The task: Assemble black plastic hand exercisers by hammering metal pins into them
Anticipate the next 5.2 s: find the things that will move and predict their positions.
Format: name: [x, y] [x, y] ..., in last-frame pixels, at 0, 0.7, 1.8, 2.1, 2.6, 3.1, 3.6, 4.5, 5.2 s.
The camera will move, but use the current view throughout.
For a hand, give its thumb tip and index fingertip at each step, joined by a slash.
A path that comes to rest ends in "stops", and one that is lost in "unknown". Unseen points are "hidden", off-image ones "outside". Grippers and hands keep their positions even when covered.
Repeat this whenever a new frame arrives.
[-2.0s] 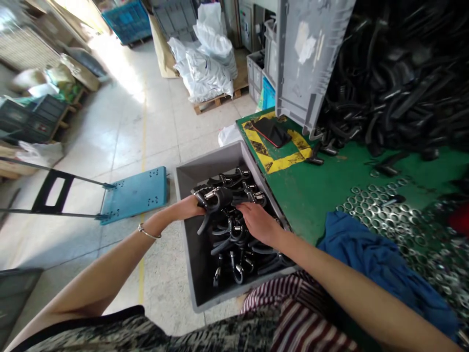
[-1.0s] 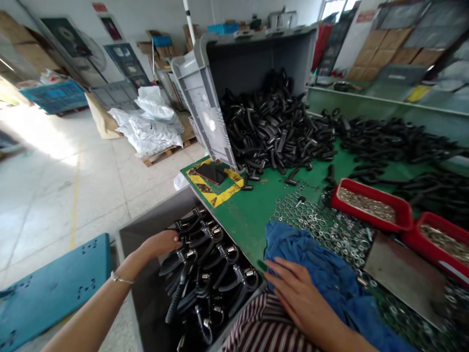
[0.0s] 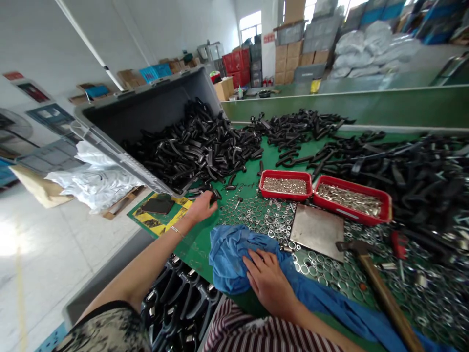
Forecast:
black plastic handle with socket: [214, 197] [255, 206] [315, 184] [321, 209] [319, 205] [322, 208] [323, 210] [328, 213] [324, 212]
metal spring: hidden hidden hidden [419, 231] [349, 224] [347, 224] [342, 223] [347, 220] [347, 213]
left hand: [215, 203]/[217, 200] [252, 211]/[251, 210] [322, 191]/[320, 186] [332, 214]/[328, 211] [332, 213]/[326, 208] [337, 216]/[329, 210] [338, 218]/[330, 213] [339, 221]/[333, 215] [330, 221]/[331, 207]
right hand: [250, 272]/[243, 258] [353, 289]/[338, 266] [430, 244]/[444, 252] [424, 229]/[422, 233] [359, 225]/[349, 223] [348, 225]/[349, 224] [345, 225]/[350, 228] [352, 218]/[351, 221] [345, 212]/[346, 210]

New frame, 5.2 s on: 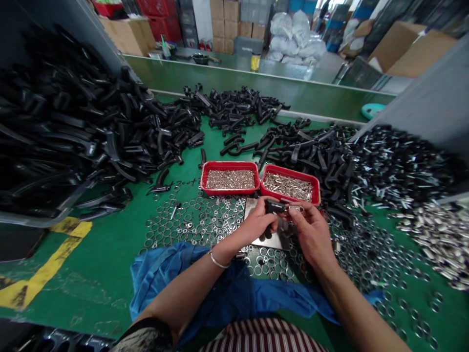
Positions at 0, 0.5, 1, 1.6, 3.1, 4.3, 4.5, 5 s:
black plastic handle with socket: [273, 209] [271, 222] [268, 236] [270, 225] [274, 228] [278, 224] stops
metal spring: [294, 209] hidden hidden [265, 202] [270, 203] [273, 209] [273, 209] [271, 206]
left hand: [279, 220]/[279, 203] [283, 218]/[285, 217] [274, 205]/[281, 204] [273, 205]/[274, 206] [280, 207]/[279, 213] [281, 211]/[280, 215] [282, 212]/[283, 212] [279, 210]/[278, 212]
right hand: [292, 209]/[292, 205] [254, 207]/[253, 208] [242, 196]/[239, 196] [281, 220]/[283, 217] [293, 232]/[291, 223] [284, 225]/[277, 244] [283, 224]/[276, 239] [280, 229]/[281, 235]

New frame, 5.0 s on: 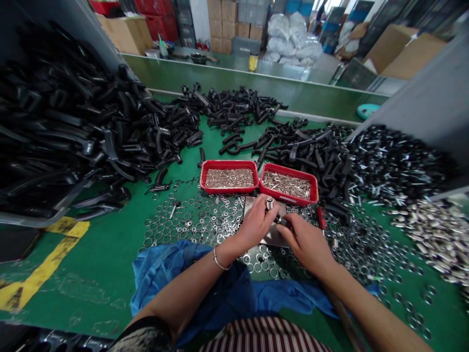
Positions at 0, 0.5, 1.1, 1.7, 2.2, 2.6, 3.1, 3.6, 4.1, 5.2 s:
wooden-handled hammer: [336, 303] [336, 303] [336, 303] [327, 259] [335, 280] [343, 271] [323, 267] [309, 244] [321, 253] [321, 253]
black plastic handle with socket: [276, 221] [279, 230] [269, 240] [261, 224] [261, 224] [265, 224] [263, 225] [265, 227] [269, 242] [270, 230]
metal spring: [270, 203] [275, 210] [270, 213] [276, 219] [276, 219] [276, 219] [278, 224] [281, 229] [284, 234] [288, 224]
left hand: [278, 207]/[277, 209] [283, 213]/[281, 214] [279, 221]/[274, 223] [276, 183]/[276, 184] [279, 191]/[282, 189] [270, 211]/[269, 215] [271, 214]/[267, 217] [274, 240]/[272, 209] [288, 271]/[277, 230] [229, 143]/[229, 135]
right hand: [279, 225]/[280, 232] [287, 227]/[276, 242] [276, 240]/[277, 244] [314, 266]/[310, 260] [314, 249]/[312, 239] [320, 239]/[314, 249] [310, 248]/[307, 258] [305, 239]/[306, 244] [290, 234]/[283, 230] [288, 222]/[283, 218]

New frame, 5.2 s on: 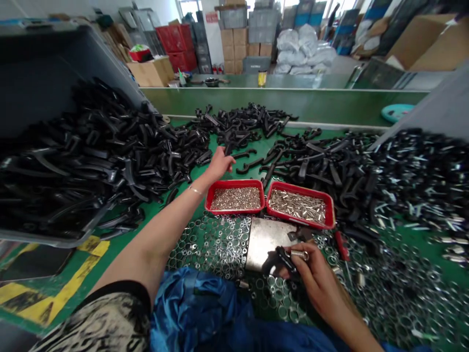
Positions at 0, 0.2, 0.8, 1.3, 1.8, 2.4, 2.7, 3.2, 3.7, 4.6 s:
wooden-handled hammer: [308, 238] [308, 238] [308, 238] [308, 238] [308, 238] [308, 238] [308, 238] [308, 238] [308, 238] [341, 291]
black plastic handle with socket: [277, 260] [278, 263] [293, 280] [289, 279] [288, 322] [268, 253] stops
black plastic hooked handle: [226, 152] [234, 187] [271, 259] [277, 251] [287, 290] [263, 237] [263, 237] [263, 237] [263, 237] [271, 235]
metal spring: [299, 254] [296, 248] [294, 243] [295, 249] [287, 244] [281, 240] stops
left hand: [234, 164]/[233, 156] [236, 193]/[237, 179] [282, 250]/[286, 257] [283, 262]/[278, 255] [300, 342]/[281, 284] [286, 206]/[282, 207] [285, 199]/[283, 202] [286, 201]/[286, 201] [286, 202]/[287, 200] [275, 239]/[269, 241]
right hand: [295, 257]/[291, 250] [295, 254]/[287, 250] [296, 258]/[295, 254] [295, 266]/[294, 270] [289, 303]/[283, 305] [294, 204]/[298, 206] [294, 203]/[296, 203] [307, 204]/[302, 203] [297, 239]/[297, 242] [317, 263]/[326, 267]

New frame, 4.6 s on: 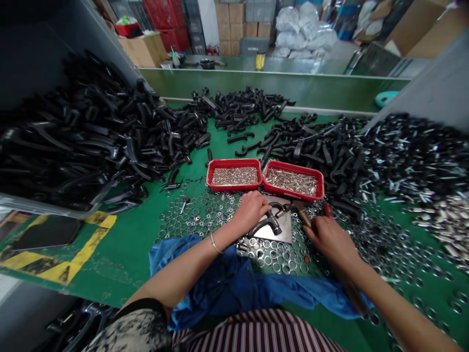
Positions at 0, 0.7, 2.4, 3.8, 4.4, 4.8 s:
wooden-handled hammer: [326, 249] [329, 234] [325, 288] stops
black plastic hooked handle: [268, 207] [270, 208] [276, 226] [276, 226] [276, 229] [272, 226]
metal spring: [279, 213] [279, 213] [279, 213] [279, 213] [279, 213] [264, 206]
left hand: [271, 207]/[266, 210] [271, 227]/[274, 201] [229, 178]/[229, 178] [227, 171]/[228, 172] [236, 203]/[236, 201] [254, 213]/[256, 213]
right hand: [307, 227]/[315, 231] [311, 229]/[311, 225] [320, 210]/[326, 209] [246, 172]/[244, 172] [272, 215]/[273, 216] [269, 217]/[267, 217]

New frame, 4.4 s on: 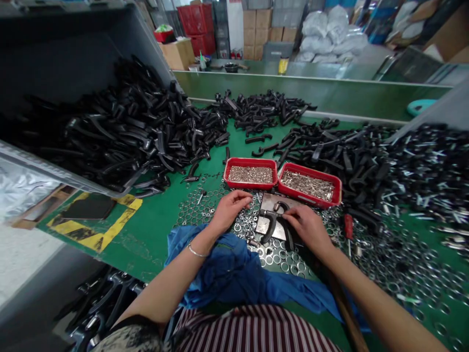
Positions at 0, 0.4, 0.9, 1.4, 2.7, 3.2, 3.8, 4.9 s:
wooden-handled hammer: [337, 293] [337, 293] [337, 293] [336, 291] [319, 245] [322, 258] [318, 261] [318, 221]
left hand: [251, 199]/[251, 197] [267, 210]/[269, 211] [279, 214]/[276, 213] [279, 218]/[278, 217] [246, 171]/[247, 171] [265, 179]/[266, 177] [282, 200]/[283, 201] [280, 220]/[280, 218]
right hand: [285, 215]/[285, 216] [282, 217]/[279, 216] [282, 219]/[279, 218] [315, 240]/[310, 228] [309, 237]/[312, 243] [314, 239]/[310, 242] [313, 236]/[308, 240] [309, 211]/[309, 216]

